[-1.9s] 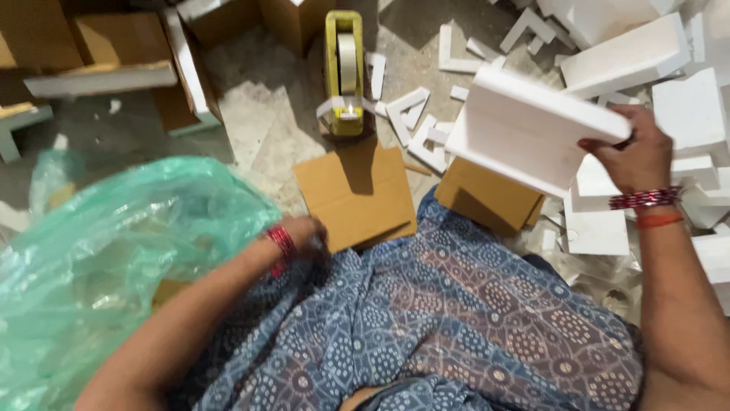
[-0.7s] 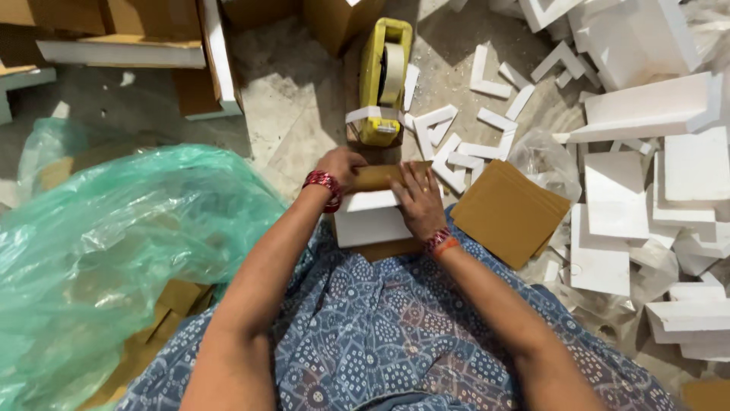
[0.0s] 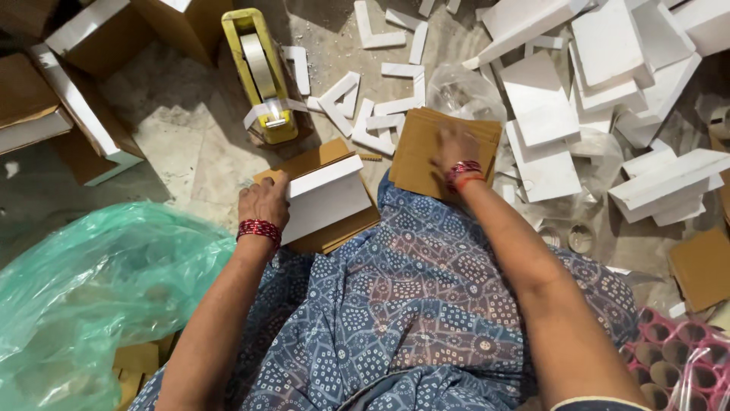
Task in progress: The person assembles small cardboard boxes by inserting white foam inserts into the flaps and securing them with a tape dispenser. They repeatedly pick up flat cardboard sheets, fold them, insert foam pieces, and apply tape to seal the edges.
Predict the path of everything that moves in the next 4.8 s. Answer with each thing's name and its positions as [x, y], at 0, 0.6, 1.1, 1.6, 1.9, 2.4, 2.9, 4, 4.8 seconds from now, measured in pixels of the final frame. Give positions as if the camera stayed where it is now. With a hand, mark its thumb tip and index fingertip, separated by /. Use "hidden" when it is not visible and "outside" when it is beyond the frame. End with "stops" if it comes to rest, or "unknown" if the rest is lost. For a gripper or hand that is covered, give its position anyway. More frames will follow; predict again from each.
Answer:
white foam corner piece: [323, 196] [322, 193] [326, 192] [322, 182] [323, 180] [317, 182] [291, 182] [282, 182] [284, 185]
brown cardboard sheet: [302, 167] [302, 162] [312, 164] [317, 172] [319, 168] hidden hidden hidden hidden
brown cardboard sheet: [439, 154] [433, 155] [403, 175] [286, 242] [291, 234] [306, 221] [282, 220] [256, 221] [268, 219]
left hand: [285, 201]/[284, 177] [282, 200]/[281, 180] [287, 199]/[285, 181] [302, 204]/[298, 176] [293, 198]/[291, 183] [285, 197]/[288, 187] [278, 187]/[287, 176] [285, 196]/[289, 172] [283, 200]/[287, 172]
right hand: [426, 158]/[435, 129] [440, 169]/[454, 131] [441, 181]/[437, 163] [324, 204]/[314, 197] [325, 202]/[313, 195] [349, 178]/[330, 160] [331, 185]/[318, 162] [331, 172]/[332, 177] [332, 156]/[330, 150]

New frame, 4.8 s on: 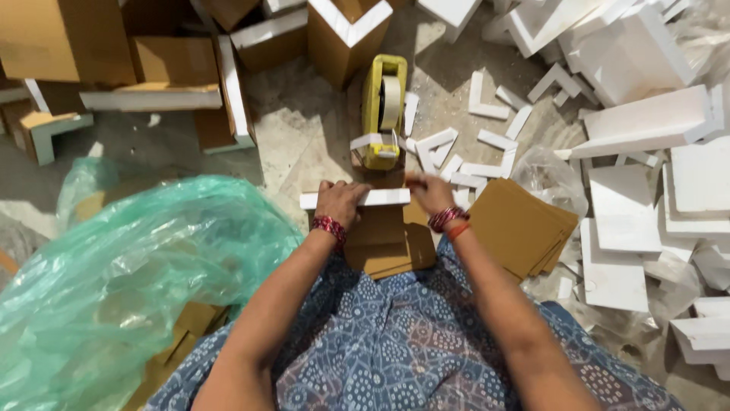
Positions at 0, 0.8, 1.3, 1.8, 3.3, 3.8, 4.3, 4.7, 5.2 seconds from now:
white foam corner piece: [363, 199] [361, 199] [367, 192] [410, 200] [414, 203] [419, 208] [428, 202] [417, 195] [371, 189]
brown cardboard sheet: [372, 226] [371, 227] [366, 221] [406, 229] [406, 232] [410, 234] [413, 229] [422, 212] [372, 218]
left hand: [356, 211]/[369, 188] [360, 212]/[371, 192] [322, 197]/[331, 187] [369, 198]/[374, 183] [384, 209]/[377, 197] [383, 204]/[379, 187] [392, 201]/[381, 178] [400, 195]/[392, 174] [364, 198]/[374, 179]
right hand: [410, 187]/[409, 181] [404, 193]/[402, 185] [410, 211]/[407, 188] [391, 131]/[395, 138] [385, 163]/[388, 168] [410, 201]/[412, 195] [422, 210]/[423, 189] [429, 213]/[435, 218] [388, 130]/[393, 139]

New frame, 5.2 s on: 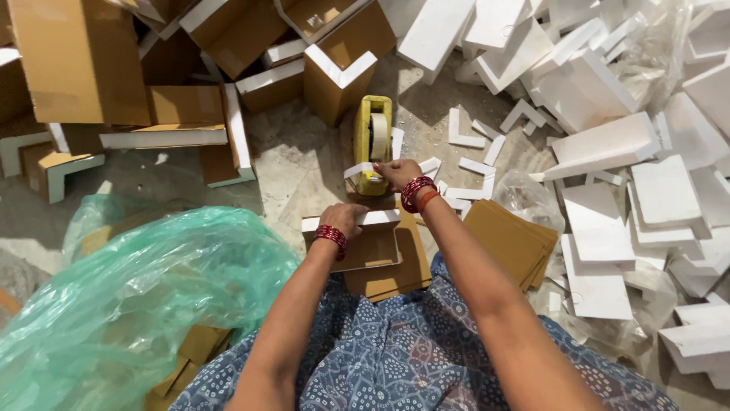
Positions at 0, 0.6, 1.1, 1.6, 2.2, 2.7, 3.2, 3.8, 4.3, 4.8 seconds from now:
white foam corner piece: [363, 219] [358, 220] [359, 224] [358, 230] [366, 222] [387, 220] [410, 223] [408, 225] [405, 227] [402, 222]
brown cardboard sheet: [365, 247] [361, 249] [365, 251] [362, 259] [364, 250] [383, 251] [389, 251] [413, 250] [399, 254] [397, 248]
left hand: [356, 228]/[366, 210] [357, 228]/[367, 211] [354, 233]/[366, 215] [357, 233]/[370, 216] [359, 225]/[368, 217] [353, 227]/[353, 210] [372, 232]/[373, 212] [378, 231]/[371, 215] [371, 232]/[371, 219] [378, 231]/[364, 206]
right hand: [378, 166]/[382, 173] [385, 238]/[393, 233] [401, 204]/[400, 201] [387, 218]/[391, 221] [389, 236]/[388, 217] [399, 189]/[403, 180] [389, 235]/[387, 237] [384, 244]/[378, 241] [383, 198]/[385, 199] [392, 221]/[399, 216]

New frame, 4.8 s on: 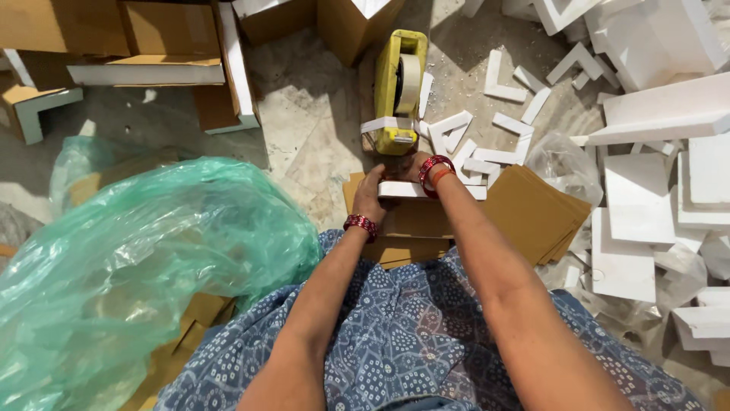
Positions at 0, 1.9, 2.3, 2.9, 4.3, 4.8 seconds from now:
white foam corner piece: [639, 198] [699, 200] [623, 224] [500, 262] [369, 217] [367, 226]
brown cardboard sheet: hidden [408, 211] [396, 230] [389, 236] [368, 176] [368, 184]
left hand: [396, 200]/[382, 171] [376, 197]/[373, 170] [353, 210]/[375, 182] [377, 207]/[376, 184] [323, 172]/[340, 189] [339, 226]/[334, 205]
right hand: [412, 186]/[419, 180] [694, 219]/[723, 193] unknown

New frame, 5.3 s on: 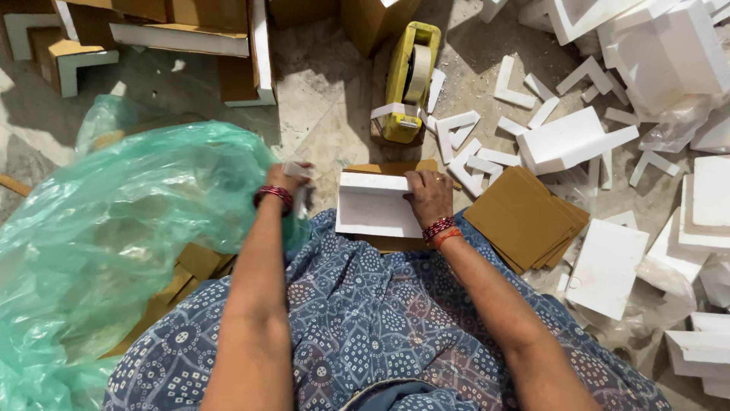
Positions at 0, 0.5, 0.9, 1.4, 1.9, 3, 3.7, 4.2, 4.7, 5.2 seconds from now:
white foam corner piece: [380, 203] [384, 207] [406, 200] [404, 198] [406, 197] [400, 187] [390, 185] [404, 181] [417, 180] [417, 184]
brown cardboard sheet: [382, 169] [393, 169] [418, 167] [415, 166] [416, 165] hidden hidden hidden hidden hidden
brown cardboard sheet: [525, 218] [525, 218] [525, 218] [513, 212] [450, 232] [400, 217] [384, 215] [401, 211] [409, 209] [413, 212]
thin L-shaped foam offcut: [299, 183] [297, 166] stops
left hand: [308, 178]/[300, 167] [363, 181]/[366, 143] [384, 188]/[398, 167] [382, 185]/[397, 167] [387, 187]/[401, 166] [390, 183]/[395, 178] [353, 198]/[355, 171] [370, 194]/[364, 164] [386, 168]/[387, 171] [393, 173]/[394, 175]
right hand: [406, 195]/[407, 175] [412, 189]/[412, 172] [525, 203]/[538, 190] [538, 223]/[556, 201] [494, 234]/[495, 222] [442, 200]/[455, 167] [425, 206]/[431, 178] [433, 201]/[437, 174] [431, 199]/[439, 169] [417, 190]/[421, 167]

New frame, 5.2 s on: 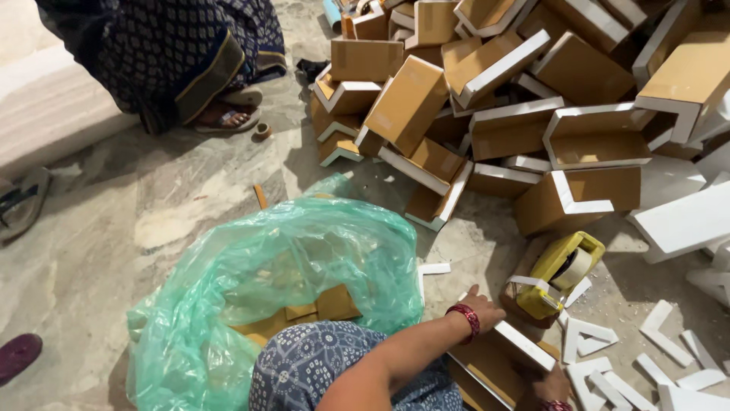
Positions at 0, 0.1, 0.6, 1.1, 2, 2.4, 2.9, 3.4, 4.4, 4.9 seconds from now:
white foam corner piece: [516, 340] [502, 324] [504, 327] [512, 330] [489, 324] [493, 320] [490, 322] [491, 326] [501, 325] [538, 356]
brown cardboard sheet: [496, 368] [483, 357] [493, 364] [499, 365] [477, 355] [482, 350] [479, 351] [482, 354] [481, 347] [512, 376]
left hand: [497, 317]/[496, 321] [501, 320]/[502, 323] [497, 339]/[517, 326] [501, 342]/[520, 328] [487, 335]/[502, 323] [485, 325]/[505, 319] [479, 326]/[502, 316] [487, 328]/[507, 323] [471, 312]/[484, 297] [503, 339]/[516, 324]
right hand: [514, 345]/[527, 327] [507, 342]/[519, 327] [572, 296]/[569, 298] [573, 296]/[568, 302] [512, 360]/[515, 366] [509, 360]/[521, 365] [536, 335]/[539, 333] [521, 344]/[523, 352] [531, 342]/[545, 326] [544, 321]/[540, 324]

